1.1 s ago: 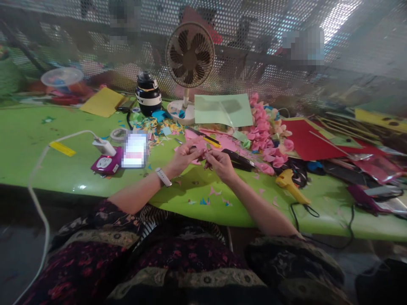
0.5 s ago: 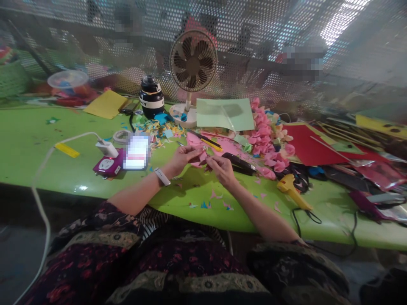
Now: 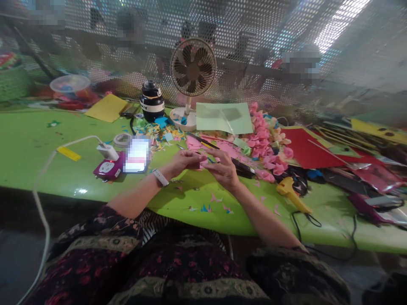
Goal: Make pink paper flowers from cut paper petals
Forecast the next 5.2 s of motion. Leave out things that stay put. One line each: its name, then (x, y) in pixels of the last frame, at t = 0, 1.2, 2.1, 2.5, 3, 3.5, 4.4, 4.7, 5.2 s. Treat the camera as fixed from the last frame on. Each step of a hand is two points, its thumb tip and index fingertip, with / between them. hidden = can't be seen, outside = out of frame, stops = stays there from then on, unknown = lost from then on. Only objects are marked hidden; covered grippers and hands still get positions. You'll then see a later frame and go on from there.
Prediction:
pink paper petal piece: (203, 163) (206, 158) (209, 161) (208, 163) (205, 162) (200, 153) (182, 135) (184, 136) (188, 137)
black-handled scissors: hidden hidden hidden hidden hidden (212, 161) (193, 157) (192, 156) (201, 143)
left hand: (206, 157)/(203, 160) (206, 159)/(207, 159) (208, 163)/(208, 162) (209, 164)/(208, 166) (209, 162)/(206, 166) (204, 151)/(201, 157) (183, 133)/(183, 139) (186, 134)/(186, 140) (189, 135)/(189, 141)
right hand: (205, 166)/(200, 166) (208, 158)/(211, 160) (213, 156)/(214, 161) (210, 158)/(213, 165) (208, 158)/(213, 167) (219, 150)/(221, 161) (194, 160)/(196, 155) (193, 161)/(194, 155) (198, 150)/(206, 151)

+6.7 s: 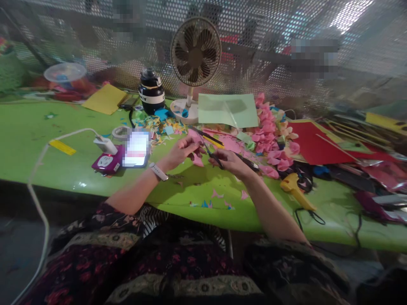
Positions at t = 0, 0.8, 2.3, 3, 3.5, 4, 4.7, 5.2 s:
pink paper petal piece: (195, 137) (196, 143) (194, 138) (196, 143) (197, 141) (198, 145) (201, 151) (202, 157)
small pink paper petal: (197, 160) (197, 160) (197, 160) (197, 160) (197, 160) (197, 160) (197, 160) (211, 159)
black-handled scissors: (212, 156) (213, 156) (212, 155) (212, 156) (227, 146) (228, 138) (221, 147) (213, 157)
left hand: (202, 143)/(199, 147) (203, 144)/(201, 148) (201, 141)/(198, 144) (200, 143)/(196, 145) (196, 137)/(199, 142) (198, 146)/(200, 141) (202, 153)/(200, 151) (205, 158)/(203, 155)
right hand: (206, 161)/(213, 162) (207, 162)/(215, 162) (206, 161)/(216, 162) (205, 162)/(214, 163) (220, 148)/(229, 149) (228, 142)/(233, 144) (215, 149)/(222, 148) (208, 158)/(216, 155)

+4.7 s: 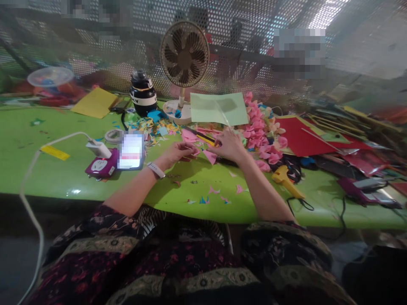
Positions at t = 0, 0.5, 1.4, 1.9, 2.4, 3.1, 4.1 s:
pink paper petal piece: (196, 150) (197, 156) (199, 160) (199, 150) (197, 144) (195, 145) (201, 148)
black-handled scissors: (215, 144) (208, 154) (208, 154) (208, 154) hidden hidden hidden
left hand: (197, 152)/(195, 150) (200, 156)/(198, 154) (201, 161)/(199, 158) (201, 151)/(198, 150) (197, 141)/(194, 145) (194, 136)/(196, 150) (200, 148)/(197, 145)
right hand: (209, 147)/(216, 146) (203, 157)/(211, 153) (203, 150)/(207, 152) (203, 141)/(205, 143) (196, 148)/(200, 147) (199, 145)/(202, 151) (201, 142)/(201, 145)

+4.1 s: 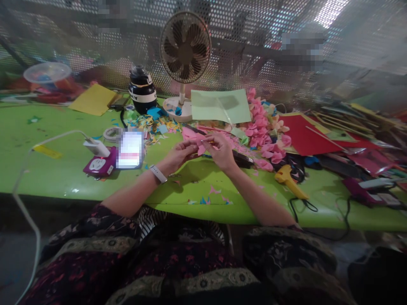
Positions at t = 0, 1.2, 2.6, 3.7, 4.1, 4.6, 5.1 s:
left hand: (200, 147)/(197, 144) (199, 150)/(198, 148) (198, 147)/(195, 150) (200, 155)/(196, 157) (199, 150)/(198, 153) stops
right hand: (201, 140)/(202, 143) (200, 149)/(207, 151) (199, 148)/(203, 148) (199, 153)/(203, 153) (197, 150)/(201, 152) (196, 146)/(201, 148) (196, 151)/(200, 150)

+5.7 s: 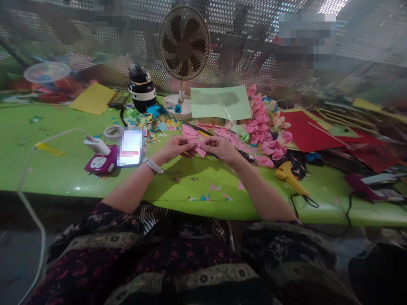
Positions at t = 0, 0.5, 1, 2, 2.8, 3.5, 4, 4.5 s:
pink paper petal piece: (198, 148) (198, 153) (195, 143) (203, 153) (200, 155) (210, 165) (211, 164) (207, 163)
black stapler: (246, 157) (234, 155) (229, 165) (226, 164) (226, 164) (226, 164) (221, 164) (220, 164)
left hand: (197, 145)/(194, 149) (198, 152)/(194, 154) (200, 140)/(195, 146) (203, 153)/(199, 154) (198, 156)/(195, 157) (212, 165)/(206, 164) (212, 164)/(206, 161) (212, 165)/(205, 160)
right hand: (196, 148)/(201, 146) (223, 156)/(224, 149) (208, 159)/(213, 154) (203, 150)/(206, 153) (207, 146)/(206, 147) (201, 141)/(202, 141) (200, 142)/(201, 136) (200, 143)/(197, 136)

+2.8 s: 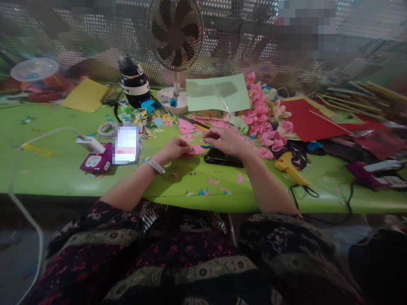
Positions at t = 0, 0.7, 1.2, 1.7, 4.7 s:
pink paper petal piece: (197, 150) (208, 159) (209, 158) (205, 157) hidden
black stapler: (224, 158) (224, 158) (219, 158) (217, 158) (215, 158)
left hand: (195, 150)/(192, 151) (210, 159)/(204, 159) (210, 159)/(203, 155) (210, 159)/(203, 155) (216, 140)/(219, 132)
right hand: (204, 140)/(203, 141) (198, 135)/(199, 136) (197, 136)/(198, 130) (197, 138)/(194, 130) (200, 140)/(198, 141)

